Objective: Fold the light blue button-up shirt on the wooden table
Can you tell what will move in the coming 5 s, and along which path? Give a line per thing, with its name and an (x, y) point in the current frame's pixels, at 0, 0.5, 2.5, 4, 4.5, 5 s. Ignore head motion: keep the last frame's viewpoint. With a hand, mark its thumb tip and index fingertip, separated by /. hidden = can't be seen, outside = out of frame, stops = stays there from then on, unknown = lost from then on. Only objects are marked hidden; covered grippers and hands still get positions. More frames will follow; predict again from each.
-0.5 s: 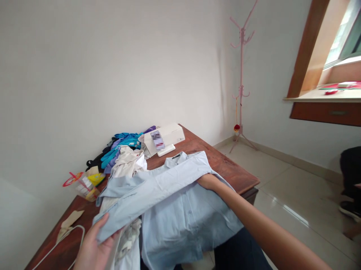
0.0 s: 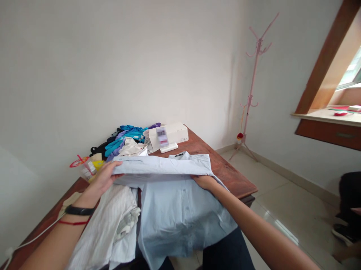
light blue button-up shirt: (179, 201) (179, 201) (176, 199) (181, 196) (187, 191) (190, 194)
left hand: (124, 163)/(122, 161) (127, 171)/(124, 163) (129, 176)/(128, 171) (191, 163)/(188, 155) (188, 154)/(186, 149) (186, 152)/(185, 148)
right hand: (191, 174)/(192, 164) (186, 172)/(186, 162) (188, 170)/(187, 166) (223, 189)/(229, 195) (225, 181)/(228, 177) unknown

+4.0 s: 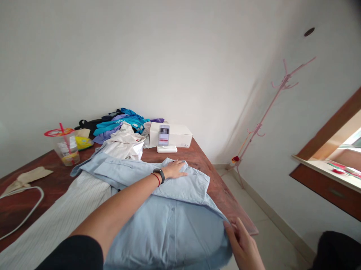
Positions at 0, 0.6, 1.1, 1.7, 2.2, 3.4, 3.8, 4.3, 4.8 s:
light blue button-up shirt: (168, 211) (175, 206) (176, 209) (174, 210) (173, 206) (174, 208) (171, 208) (169, 211) (169, 211)
left hand: (187, 174)/(186, 164) (186, 163)/(185, 156) (185, 161)/(185, 155) (202, 175)/(196, 165) (181, 176)/(182, 164) (164, 189)/(163, 174) (168, 203)/(174, 184) (169, 189)/(173, 182) (173, 195)/(178, 180)
right hand: (225, 223)/(227, 232) (225, 211)/(228, 206) unknown

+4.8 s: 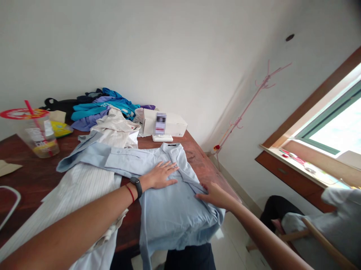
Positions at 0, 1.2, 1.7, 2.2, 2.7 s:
left hand: (177, 182)/(180, 168) (179, 190)/(184, 183) (177, 181)/(180, 176) (174, 179)/(177, 174) (170, 173)/(167, 162)
right hand: (197, 196)/(199, 191) (182, 205)/(179, 183) (184, 199)/(181, 182) stops

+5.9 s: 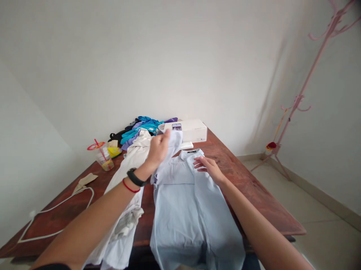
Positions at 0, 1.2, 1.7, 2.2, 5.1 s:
right hand: (201, 156)/(194, 160) (194, 164)/(189, 163) (192, 171)/(185, 168) (200, 160)/(199, 161) (236, 140)/(235, 138)

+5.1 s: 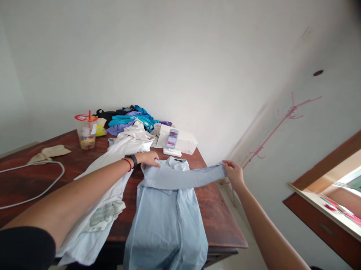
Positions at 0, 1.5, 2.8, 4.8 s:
light blue button-up shirt: (168, 208) (165, 210) (176, 213) (186, 217)
left hand: (160, 168)/(156, 165) (150, 194)/(153, 183) (186, 188)/(186, 173) (197, 234)/(192, 227)
right hand: (224, 164)/(222, 162) (175, 182)/(176, 173) (185, 171)/(179, 176) (185, 167)/(186, 167)

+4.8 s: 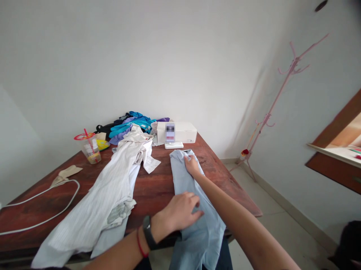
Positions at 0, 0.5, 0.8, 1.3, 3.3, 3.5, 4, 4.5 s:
light blue button-up shirt: (195, 201) (192, 193) (196, 196) (195, 199) (193, 225) (193, 207) (190, 192) (191, 196)
left hand: (204, 213)/(199, 208) (185, 155)/(185, 152) (184, 155)/(184, 157) (189, 157)/(190, 153) outside (178, 220)/(193, 220) (179, 186)/(182, 190) (161, 217)/(177, 195)
right hand: (186, 157)/(188, 156) (192, 202)/(194, 186) (205, 218)/(204, 214) (213, 237)/(222, 232) outside/(247, 256) (248, 236)/(228, 223) (203, 178)/(206, 188) (212, 190)/(211, 185)

